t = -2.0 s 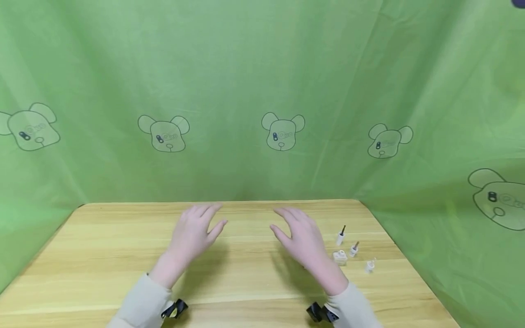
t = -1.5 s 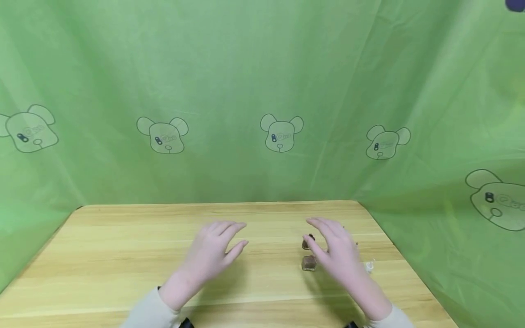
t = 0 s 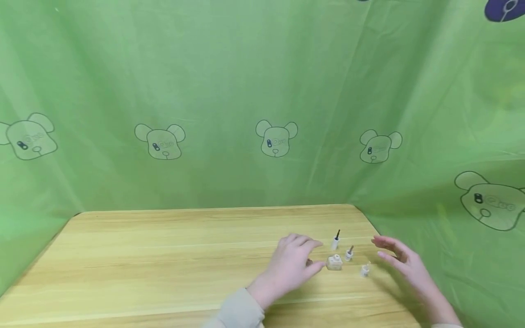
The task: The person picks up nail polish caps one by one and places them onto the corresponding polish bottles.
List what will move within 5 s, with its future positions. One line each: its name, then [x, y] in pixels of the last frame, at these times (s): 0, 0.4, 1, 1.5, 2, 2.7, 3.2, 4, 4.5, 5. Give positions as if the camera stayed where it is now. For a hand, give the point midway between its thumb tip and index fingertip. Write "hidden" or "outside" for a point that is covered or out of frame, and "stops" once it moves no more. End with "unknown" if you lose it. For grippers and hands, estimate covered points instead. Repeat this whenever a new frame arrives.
cream nail polish bottle: [335, 262] [335, 262] [335, 262] [335, 262] [338, 261] [340, 266] [344, 270] [332, 279] [309, 278] [284, 275]
white cap with cream brush: [365, 271] [365, 271] [365, 271] [365, 271] [365, 269] [367, 272] [366, 274] [358, 280] [343, 285] [324, 283]
left hand: [336, 250] [354, 249] [364, 249] [361, 255] [354, 258] [352, 264] [355, 269] [346, 277] [323, 275] [300, 275]
right hand: [388, 243] [385, 257] [378, 265] [374, 268] [374, 269] [374, 269] [375, 271] [368, 278] [353, 285] [334, 284]

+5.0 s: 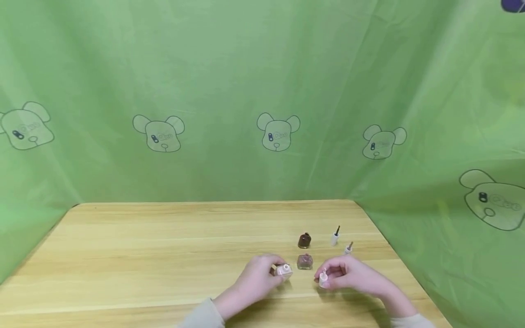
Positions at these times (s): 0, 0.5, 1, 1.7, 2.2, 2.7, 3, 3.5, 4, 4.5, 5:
cream nail polish bottle: [284, 272] [259, 268] [240, 261] [236, 254] [239, 259] [241, 264] [243, 265] [246, 271] [246, 275] [246, 270] [249, 274]
white cap with cream brush: [324, 281] [300, 271] [279, 259] [271, 244] [271, 244] [266, 252] [265, 255] [259, 264] [257, 271] [255, 260] [257, 263]
left hand: [299, 271] [274, 267] [256, 260] [251, 254] [254, 258] [259, 263] [260, 264] [264, 269] [265, 274] [264, 267] [265, 272]
right hand: [333, 281] [310, 274] [289, 261] [280, 245] [279, 245] [275, 252] [274, 254] [269, 264] [268, 269] [266, 255] [268, 261]

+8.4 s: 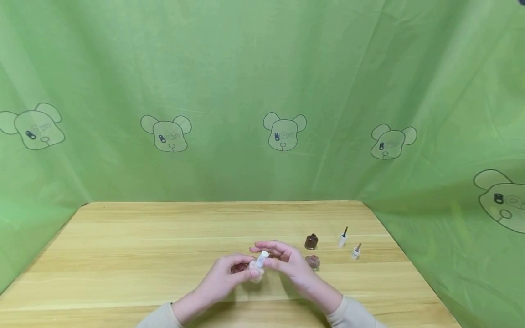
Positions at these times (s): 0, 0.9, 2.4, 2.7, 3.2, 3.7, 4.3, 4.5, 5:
cream nail polish bottle: [256, 272] [258, 276] [259, 279] [258, 274] [257, 272] [257, 275] [247, 258] [238, 246] [203, 223]
white cap with cream brush: [262, 259] [265, 262] [266, 263] [263, 261] [261, 259] [262, 260] [252, 248] [241, 237] [203, 214]
left hand: [271, 267] [272, 270] [273, 274] [272, 270] [270, 267] [271, 270] [262, 256] [252, 245] [218, 222]
right hand: [272, 251] [275, 260] [277, 261] [271, 254] [272, 252] [271, 254] [278, 245] [288, 237] [318, 217]

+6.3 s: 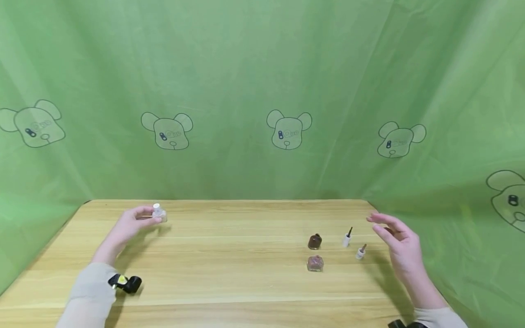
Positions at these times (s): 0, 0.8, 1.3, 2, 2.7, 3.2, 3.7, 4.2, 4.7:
left hand: [175, 213] [173, 219] [173, 219] [164, 226] [192, 228] [222, 240] [248, 256] [273, 256] [295, 252]
right hand: [384, 218] [387, 230] [381, 239] [373, 249] [371, 250] [371, 251] [372, 251] [374, 250] [372, 247]

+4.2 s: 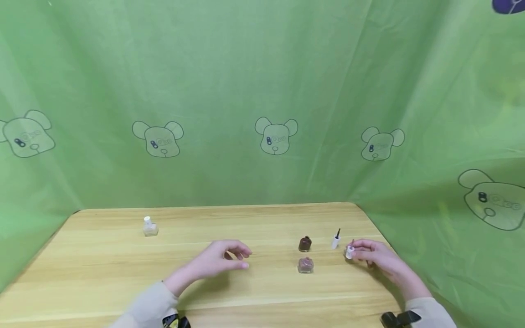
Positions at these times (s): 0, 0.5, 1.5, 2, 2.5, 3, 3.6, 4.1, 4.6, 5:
mauve nail polish bottle: [305, 266] [305, 266] [305, 266] [307, 265] [300, 267] [286, 269] [266, 270] [256, 255] [259, 259] [261, 262]
white cap with mauve brush: [349, 252] [348, 249] [335, 252] [330, 254] [324, 259] [316, 261] [299, 259] [286, 250] [293, 242] [287, 248]
left hand: [263, 258] [284, 253] [315, 259] [319, 264] [312, 266] [300, 268] [280, 268] [273, 254] [276, 258] [278, 261]
right hand: [361, 250] [359, 246] [346, 249] [341, 251] [335, 256] [327, 258] [309, 257] [297, 251] [299, 243] [294, 249]

